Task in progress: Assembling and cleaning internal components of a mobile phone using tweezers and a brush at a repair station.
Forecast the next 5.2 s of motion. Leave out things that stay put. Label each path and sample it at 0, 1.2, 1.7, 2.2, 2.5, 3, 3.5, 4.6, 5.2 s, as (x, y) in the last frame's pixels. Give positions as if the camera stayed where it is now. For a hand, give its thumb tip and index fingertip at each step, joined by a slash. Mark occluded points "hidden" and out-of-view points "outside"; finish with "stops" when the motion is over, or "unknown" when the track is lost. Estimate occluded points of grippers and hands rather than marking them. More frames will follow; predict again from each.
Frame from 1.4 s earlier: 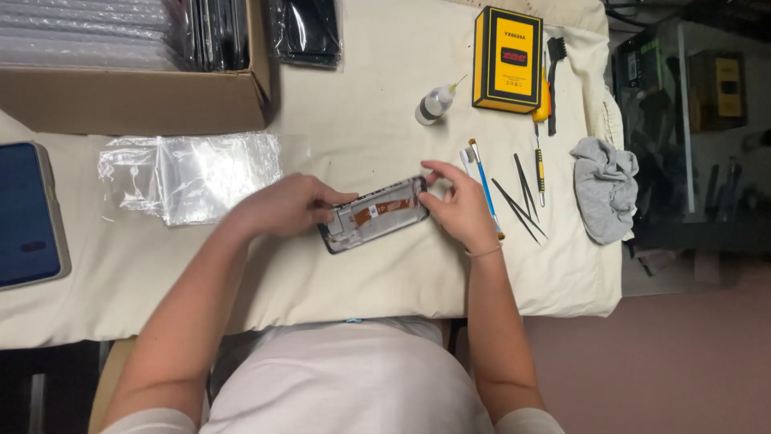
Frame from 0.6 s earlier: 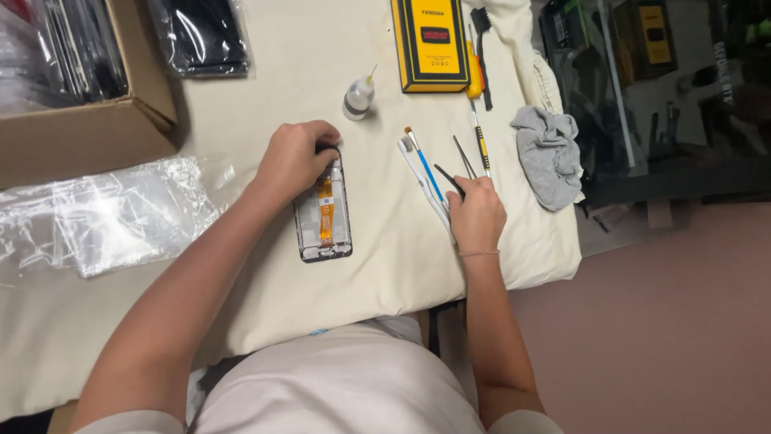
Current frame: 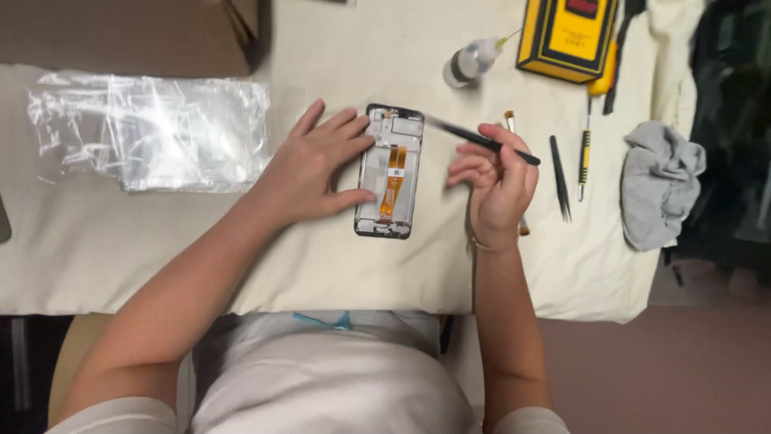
black tweezers: (482, 141) (459, 161) (455, 167) (459, 172) (458, 173) (461, 152) (459, 155) (449, 164) (451, 171)
left hand: (382, 200)/(376, 138) (361, 230)/(371, 132) stops
right hand: (506, 144)/(486, 133) (445, 162)/(439, 155) (446, 176)/(439, 168) (446, 184)/(440, 176) (445, 186)/(439, 176) (453, 159)/(445, 150) (448, 154)/(440, 155) (440, 173)/(434, 168) (440, 184)/(432, 177)

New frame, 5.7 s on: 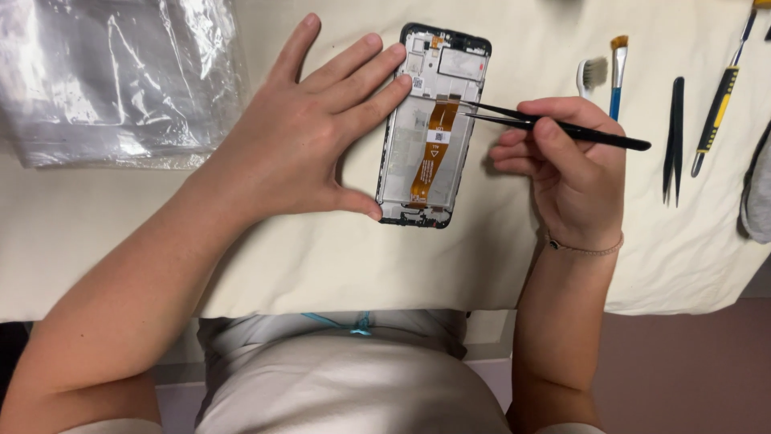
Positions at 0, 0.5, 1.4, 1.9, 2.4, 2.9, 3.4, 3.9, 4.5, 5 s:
black tweezers: (554, 127) (519, 212) (514, 203) (561, 190) (468, 158) (357, 120) (334, 113) (338, 118) (349, 124) (351, 130)
black tweezers: (673, 141) (673, 141) (673, 141) (673, 141) (673, 141) (673, 141) (671, 145) (705, 181) (562, 124) (532, 148)
left hand: (383, 223)/(408, 76) (383, 226)/(409, 79) (381, 227)/(406, 80) (405, 229)/(409, 72) (419, 248)/(418, 233) (366, 129)/(374, 112) (354, 126)/(363, 116) (356, 124)/(364, 120) (347, 121)/(364, 118) (338, 120)/(360, 116)
right hand: (538, 120)/(522, 111) (499, 204)/(486, 200) (500, 194)/(482, 189) (544, 179)/(525, 167) (422, 212)/(418, 208) (683, 160)/(723, 143) (670, 160)/(681, 156) (666, 146)/(649, 130) (531, 110)/(501, 118) (489, 136)/(465, 146)

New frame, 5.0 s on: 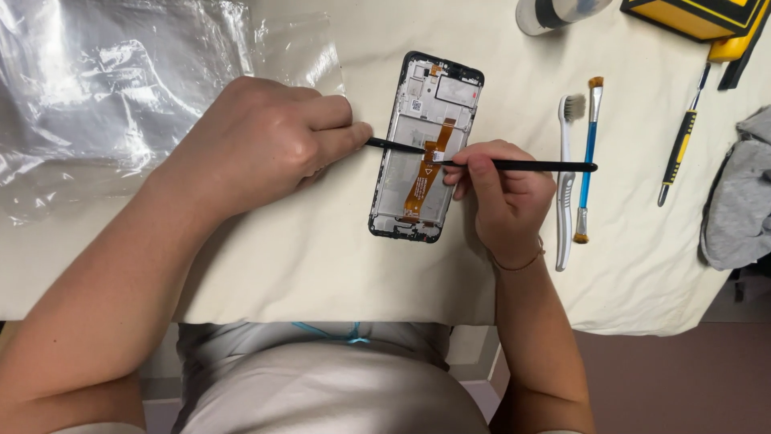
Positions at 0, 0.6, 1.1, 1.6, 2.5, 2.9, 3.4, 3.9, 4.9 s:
black tweezers: (518, 165) (514, 167) (515, 164) (515, 163) (507, 159) (509, 156) (509, 165) (505, 169) (500, 167)
left hand: (340, 129)/(361, 126) (333, 129)/(361, 125) (354, 131)/(353, 139) (357, 142)/(361, 139) (358, 144)/(348, 161) (357, 142)/(343, 168) (351, 144)/(348, 157) (354, 142)/(354, 146) (349, 137)/(348, 152)

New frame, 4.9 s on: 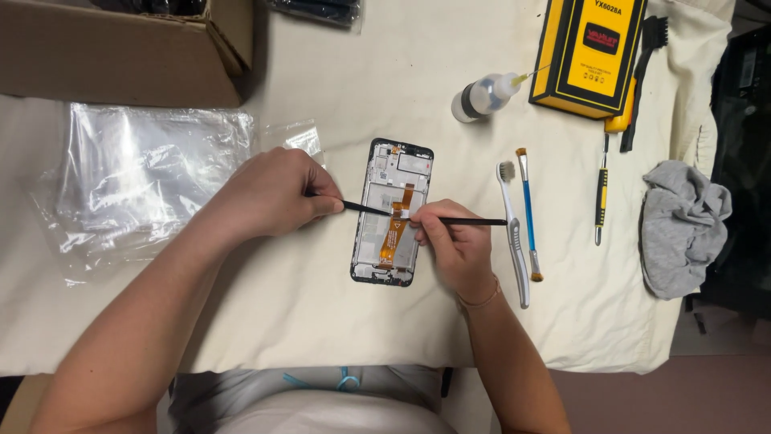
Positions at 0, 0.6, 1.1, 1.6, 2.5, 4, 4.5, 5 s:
black tweezers: (455, 221) (455, 217) (463, 217) (462, 219) (465, 218) (471, 200) (468, 209) (469, 212)
left hand: (332, 203)/(331, 214) (332, 200)/(331, 211) (331, 200)/(330, 211) (331, 201)/(330, 212) (330, 208)/(334, 213) (332, 211)/(342, 209) (339, 212)/(341, 222) (345, 216)/(345, 230)
right hand: (429, 212)/(416, 221) (422, 218)/(415, 219) (426, 219)/(421, 216) (425, 215)/(420, 216) (422, 215)/(418, 216) (443, 193)/(435, 195) (434, 209)/(429, 208) (432, 213)/(428, 211)

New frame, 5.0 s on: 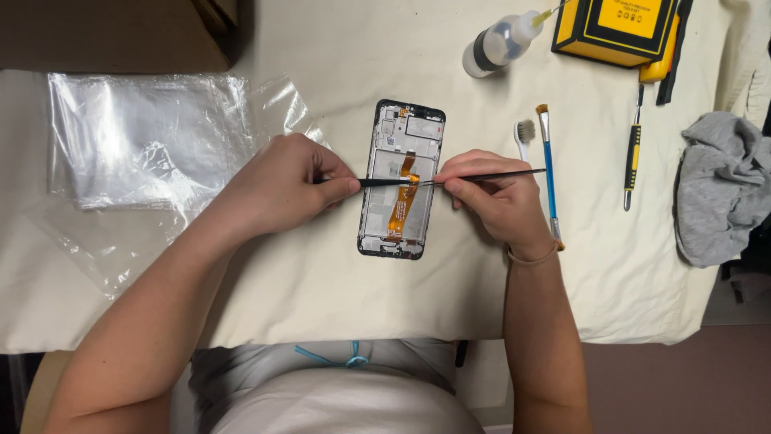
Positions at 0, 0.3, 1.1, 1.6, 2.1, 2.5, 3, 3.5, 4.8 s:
opened phone frame with orange flex cable: (401, 180) (401, 180) (401, 180) (401, 180) (401, 180) (401, 180) (401, 180) (401, 180) (445, 176)
black tweezers: (347, 183) (350, 183) (351, 183) (350, 182) (350, 182) (350, 181) (349, 183) (347, 172) (223, 194)
black tweezers: (482, 177) (483, 172) (474, 181) (471, 180) (476, 181) (473, 184) (488, 174) (511, 165) (534, 249)
left hand: (348, 186)/(349, 201) (353, 182)/(355, 194) (347, 184)/(351, 194) (349, 183)/(352, 193) (349, 183)/(352, 193) (348, 184)/(352, 194) (351, 186)/(354, 195) (354, 174)/(357, 177) (368, 175)/(362, 212)
right hand: (442, 179)/(438, 178) (446, 176)/(442, 179) (435, 179)/(429, 190) (435, 179)/(430, 191) (435, 180)/(431, 191) (431, 182)/(426, 189) (448, 172)/(441, 175) (481, 150)/(469, 153) (468, 258)/(517, 232)

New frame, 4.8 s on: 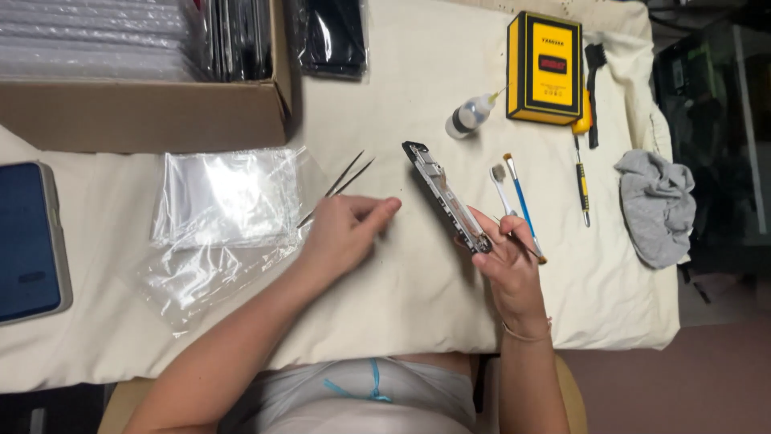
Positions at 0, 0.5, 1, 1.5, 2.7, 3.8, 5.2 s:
opened phone frame with orange flex cable: (447, 198) (376, 168) (381, 162) (384, 163) (383, 163) (384, 163) (381, 171)
black tweezers: (520, 242) (518, 173) (488, 172) (486, 166) (485, 164) (488, 163) (501, 211)
left hand: (394, 197)/(389, 229) (312, 152)/(367, 128) (319, 145)/(379, 128) (324, 149)/(379, 128) (325, 149)/(382, 129) (328, 147)/(385, 131) (306, 144)/(376, 134)
right hand: (473, 255)/(506, 234) (525, 146)/(502, 125) (467, 163)/(463, 146) (456, 155)/(449, 156) (457, 152)/(448, 156) (457, 151)/(448, 157) (456, 195)/(460, 190)

